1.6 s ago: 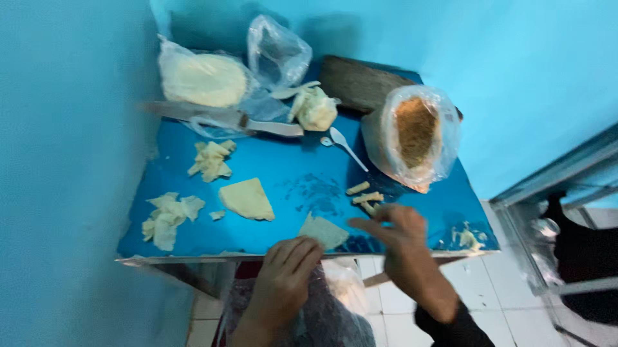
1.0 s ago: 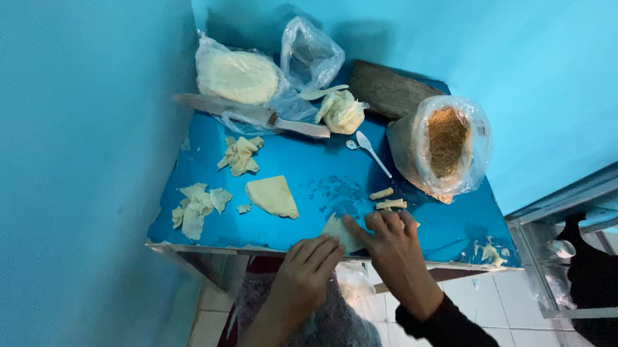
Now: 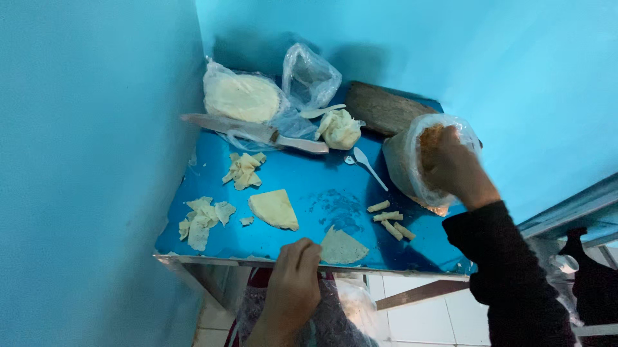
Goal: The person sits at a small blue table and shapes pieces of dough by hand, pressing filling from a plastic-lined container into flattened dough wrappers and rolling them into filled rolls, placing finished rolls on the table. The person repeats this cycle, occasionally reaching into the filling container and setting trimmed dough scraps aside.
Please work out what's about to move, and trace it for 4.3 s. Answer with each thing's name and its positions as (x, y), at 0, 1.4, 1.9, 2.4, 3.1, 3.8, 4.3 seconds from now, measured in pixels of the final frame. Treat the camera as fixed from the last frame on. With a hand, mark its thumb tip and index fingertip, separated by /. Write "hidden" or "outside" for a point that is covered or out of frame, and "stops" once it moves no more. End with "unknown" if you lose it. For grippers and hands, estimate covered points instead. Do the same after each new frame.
thin dough wrapper for a filled roll: (342, 247) (341, 246) (337, 242) (332, 237) (331, 238) (331, 222) hidden
left hand: (318, 262)/(318, 249) (323, 262)/(326, 249) (323, 263)/(332, 250) (321, 260)/(327, 244) (318, 237)/(319, 234) (337, 240)/(324, 204) (270, 213)/(264, 198)
right hand: (427, 167)/(449, 133) (368, 250)/(359, 214) (350, 258)/(345, 220) (338, 242)/(327, 205) (344, 239)/(334, 204) (352, 244)/(337, 204) (371, 216)/(378, 185)

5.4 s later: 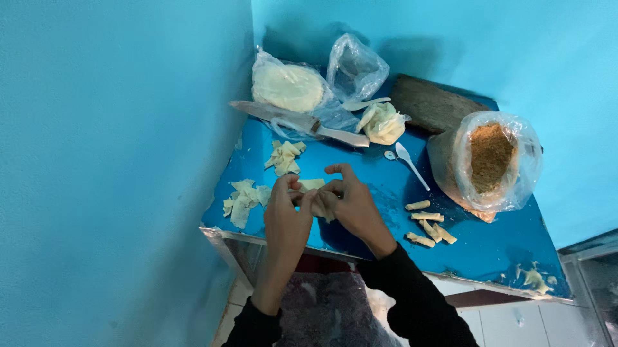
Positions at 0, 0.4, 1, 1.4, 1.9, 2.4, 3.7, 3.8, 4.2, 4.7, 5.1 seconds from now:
thin dough wrapper for a filled roll: (420, 239) (420, 239) (420, 239) (420, 239) (420, 239) (416, 240) (436, 235) stops
thin dough wrapper for a filled roll: (317, 198) (311, 196) (314, 195) (318, 187) (426, 184) (378, 238) (378, 244) stops
left hand: (312, 191)/(297, 179) (301, 193)/(296, 183) (307, 192)/(302, 183) (308, 194)/(301, 182) (310, 196)/(306, 186) (366, 254)/(365, 247) (363, 274)/(365, 254) (363, 273)/(366, 251) (365, 274)/(368, 252) (365, 271)/(367, 250) (364, 269)/(366, 249)
right hand: (321, 191)/(327, 173) (312, 199)/(326, 169) (316, 194)/(326, 168) (330, 181)/(340, 156) (421, 192)/(443, 160) (423, 247)/(432, 212) (542, 312)/(514, 286) (475, 284)/(447, 255) (397, 239)/(379, 212) (423, 248)/(405, 240) (484, 196)/(474, 186)

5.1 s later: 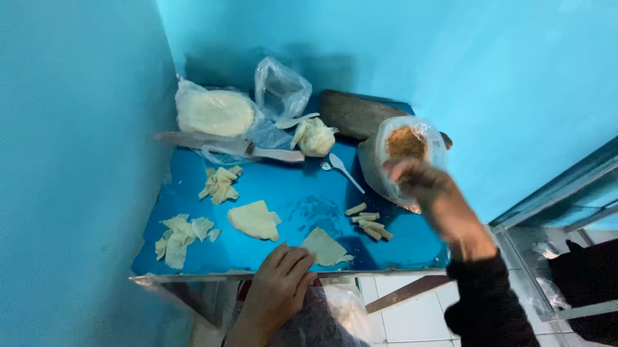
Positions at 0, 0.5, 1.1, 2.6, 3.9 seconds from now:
left hand: (313, 277)/(312, 257) (314, 277)/(312, 258) (313, 276)/(312, 257) (302, 250)/(295, 250) (306, 257)/(313, 251)
right hand: (402, 189)/(392, 181) (336, 249)/(313, 232) (415, 175)/(403, 161) (335, 256)/(326, 228) (340, 260)/(330, 222)

